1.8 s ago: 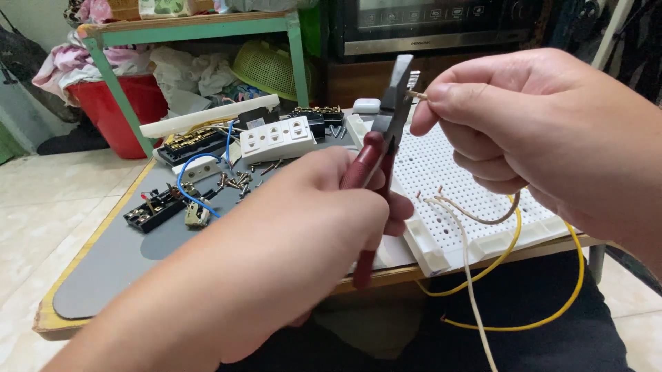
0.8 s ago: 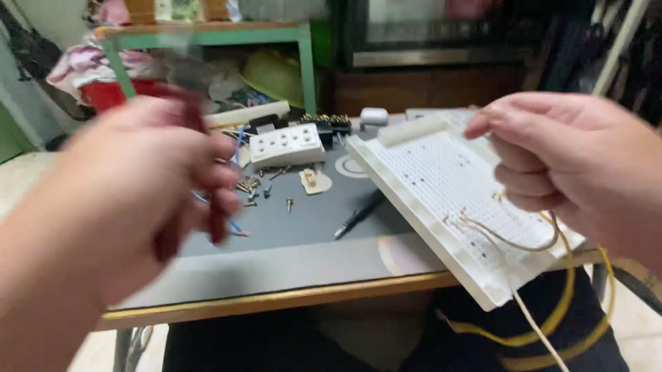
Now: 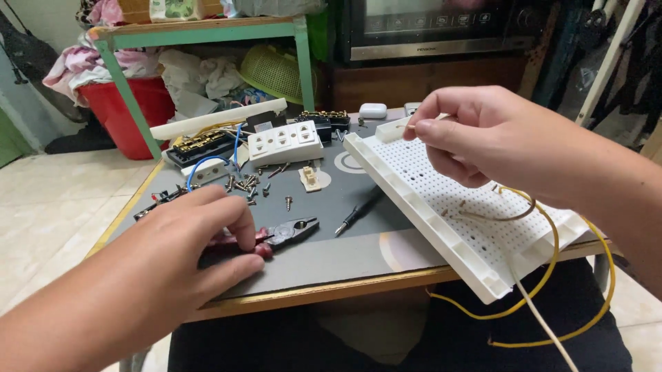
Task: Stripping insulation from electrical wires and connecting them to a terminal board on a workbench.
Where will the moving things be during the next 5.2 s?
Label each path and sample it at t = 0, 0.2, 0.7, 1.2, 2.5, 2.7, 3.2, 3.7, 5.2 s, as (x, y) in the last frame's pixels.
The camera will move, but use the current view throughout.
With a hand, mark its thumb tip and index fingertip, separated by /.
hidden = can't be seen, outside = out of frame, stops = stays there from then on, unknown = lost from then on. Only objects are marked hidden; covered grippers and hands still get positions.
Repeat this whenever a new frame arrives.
red-handled pliers: (259, 241) (297, 229) (297, 229) (297, 229) (290, 192) (312, 164) (318, 170) (319, 188) (338, 183)
white perforated board: (460, 202) (464, 198) (477, 212) (469, 206) (466, 194) stops
short beige wire: (531, 209) (531, 207) (530, 217) (542, 220) (541, 204) (543, 204) (547, 216) (519, 207) (532, 211)
left hand: (260, 262)/(247, 258) (306, 199)/(305, 181) (394, 149)/(368, 160) (305, 237)/(268, 203) (276, 220)/(278, 216) (306, 185)/(304, 166) (309, 190)/(289, 172) (293, 198)/(275, 224) (330, 208)/(297, 218)
right hand: (409, 126)/(403, 153) (405, 131)/(408, 158) (396, 153)/(419, 182) (416, 153)/(426, 186) (422, 113)/(423, 148) (419, 123)/(420, 158) (413, 144)/(427, 182) (419, 157)/(442, 172) (422, 147)/(427, 179)

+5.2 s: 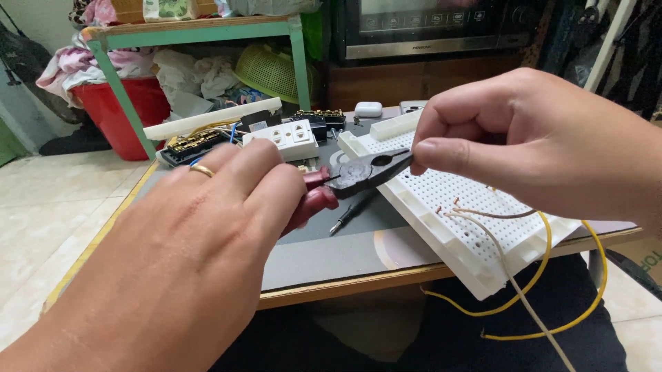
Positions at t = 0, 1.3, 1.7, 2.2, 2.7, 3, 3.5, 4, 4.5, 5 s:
red-handled pliers: (326, 188) (325, 190) (321, 182) (325, 184) (330, 231) (271, 225) (256, 240) (196, 259) stops
short beige wire: (522, 215) (523, 214) (521, 216) (522, 215) (497, 207) (530, 203) (536, 201) (531, 207) (507, 210) (519, 206)
left hand: (317, 215)/(284, 224) (296, 220)/(295, 214) (312, 202)/(282, 217) (312, 206)/(283, 214) (248, 338)/(288, 261) (241, 278)/(256, 265) (273, 252)/(261, 240) (396, 145)/(362, 159) (389, 155)/(370, 132) (393, 148)/(368, 141)
right hand: (412, 150)/(417, 183) (413, 144)/(418, 178) (412, 154)/(418, 185) (414, 141)/(422, 179) (418, 157)/(423, 165) (435, 118)/(432, 145) (418, 125)/(417, 167) (397, 139)/(427, 177) (388, 136)/(409, 171) (392, 119)/(419, 168)

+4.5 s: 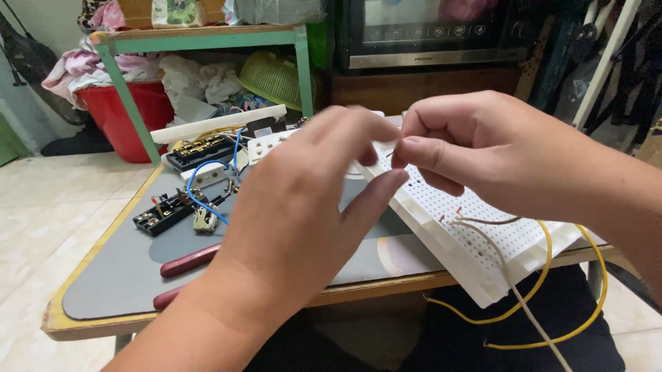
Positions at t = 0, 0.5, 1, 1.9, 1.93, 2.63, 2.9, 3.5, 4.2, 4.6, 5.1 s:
red-handled pliers: (191, 263) (191, 263) (191, 263) (191, 263) (191, 263) (191, 263) (191, 263) (254, 242) (340, 148) (352, 150) (358, 151)
short beige wire: (512, 220) (525, 216) (525, 184) (529, 181) (529, 182) (526, 183) (532, 189) (517, 225) (503, 226) (494, 221) (507, 225)
left hand: (400, 165)/(381, 142) (403, 158)/(379, 151) (419, 106)/(391, 124) (400, 117)/(381, 149) (392, 113)/(376, 153) (384, 106)/(391, 127) (375, 161)/(357, 150) (249, 259)/(226, 262) (278, 212)/(341, 171) (290, 210)/(343, 188) (296, 219)/(310, 196)
right hand: (396, 146)/(416, 181) (401, 130)/(426, 177) (405, 109)/(439, 145) (406, 116)/(425, 151) (410, 112)/(417, 148) (408, 109)/(409, 149) (418, 110)/(408, 151) (424, 130)/(407, 156) (404, 132)/(375, 156) (411, 131)/(386, 154) (415, 115)/(383, 141)

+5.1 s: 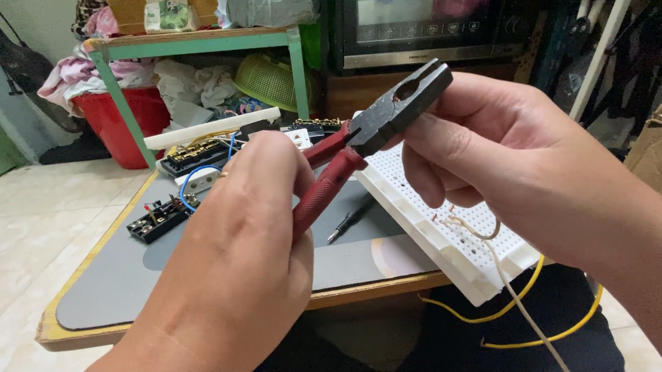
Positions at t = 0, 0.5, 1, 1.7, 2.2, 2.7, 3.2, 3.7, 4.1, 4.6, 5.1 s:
red-handled pliers: (339, 158) (341, 167) (344, 168) (348, 172) (346, 198) (275, 150) (224, 249) (221, 252) (218, 254) (213, 259) (213, 259)
short beige wire: (498, 227) (494, 231) (501, 233) (502, 229) (491, 229) (502, 221) (511, 210) (498, 220) (450, 215) (494, 223) (485, 219)
left hand: (286, 224)/(300, 201) (330, 187)/(307, 191) (326, 197)/(306, 196) (325, 227)/(339, 215) (367, 277)/(410, 246) (307, 213)/(345, 162) (238, 273)/(218, 261) (380, 156)/(369, 141) (368, 170)/(359, 199) (382, 174)/(362, 175) (352, 175)/(365, 186)
right hand: (402, 117)/(372, 144) (397, 138)/(379, 169) (402, 132)/(365, 157) (401, 128)/(380, 161) (413, 126)/(409, 175) (450, 103)/(415, 128) (416, 123)/(400, 165) (386, 154)/(375, 200) (376, 181)/(377, 198) (392, 163)/(412, 212) (398, 163)/(400, 201)

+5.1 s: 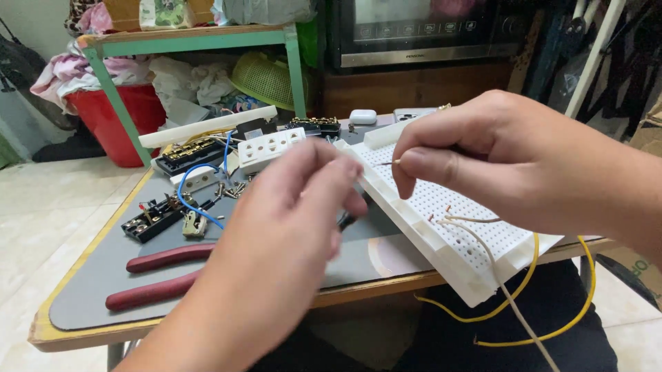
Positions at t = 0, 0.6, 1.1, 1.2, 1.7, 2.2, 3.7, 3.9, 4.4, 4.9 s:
white perforated board: (450, 207) (446, 210) (448, 207) (448, 207) (447, 206) (462, 193) (463, 190) (462, 190) (474, 207) (475, 205)
short beige wire: (488, 220) (466, 217) (482, 219) (483, 219) (489, 224) (437, 160) (405, 197) (436, 191) (501, 202) (496, 233)
yellow wire: (519, 288) (519, 288) (519, 288) (519, 288) (519, 288) (519, 288) (548, 69) (532, 87) (512, 140) (432, 152)
left hand: (353, 175)/(366, 186) (346, 181)/(361, 208) (340, 140)/(343, 196) (343, 143)/(350, 178) (389, 143)/(380, 168) (315, 139)/(341, 144) (363, 122)/(373, 120) (380, 124)/(382, 123) (450, 116)/(470, 124) (452, 157)/(464, 173)
right hand: (400, 163)/(402, 201) (391, 176)/(391, 199) (393, 162)/(395, 201) (394, 162)/(395, 199) (388, 157)/(384, 195) (615, 209)/(576, 179) (538, 105)/(490, 143) (521, 112)/(475, 92) (523, 139)/(480, 151) (458, 169)/(425, 161)

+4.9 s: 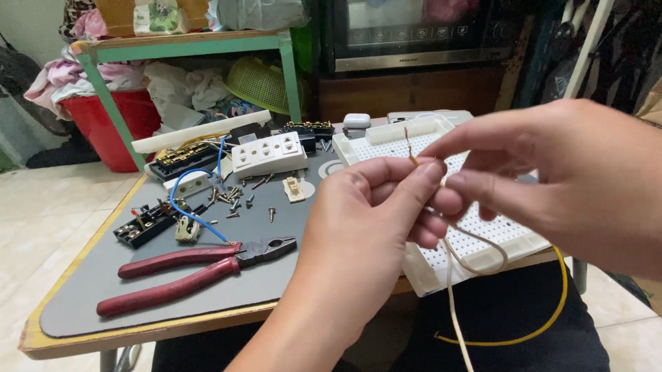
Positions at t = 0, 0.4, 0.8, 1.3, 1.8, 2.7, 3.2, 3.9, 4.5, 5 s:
white perforated board: (460, 212) (440, 176) (409, 201) (412, 215) (423, 205) (422, 199) stops
short beige wire: (481, 240) (406, 215) (404, 220) (401, 228) (408, 229) (412, 240) (416, 231) (439, 224) (436, 233) (451, 220)
yellow wire: (416, 162) (366, 158) (386, 169) (386, 155) (386, 138) (441, 167) (427, 169) (390, 177) (383, 199) (384, 187)
left hand: (438, 165)/(450, 181) (381, 162)/(395, 172) (355, 160)/(356, 160) (356, 174)/(357, 161) (373, 168)/(366, 150) (387, 182)/(388, 182) (382, 175)/(378, 188) (348, 196)/(359, 140) (384, 190)/(372, 195) (376, 188)/(381, 191)
right hand: (445, 176)/(413, 169) (399, 178)/(374, 171) (393, 166)/(377, 176) (374, 180)/(354, 209) (387, 149)/(394, 201) (391, 190)/(391, 210) (381, 193)/(381, 211) (393, 189)/(392, 224) (399, 209)/(417, 251) (389, 194)/(407, 229)

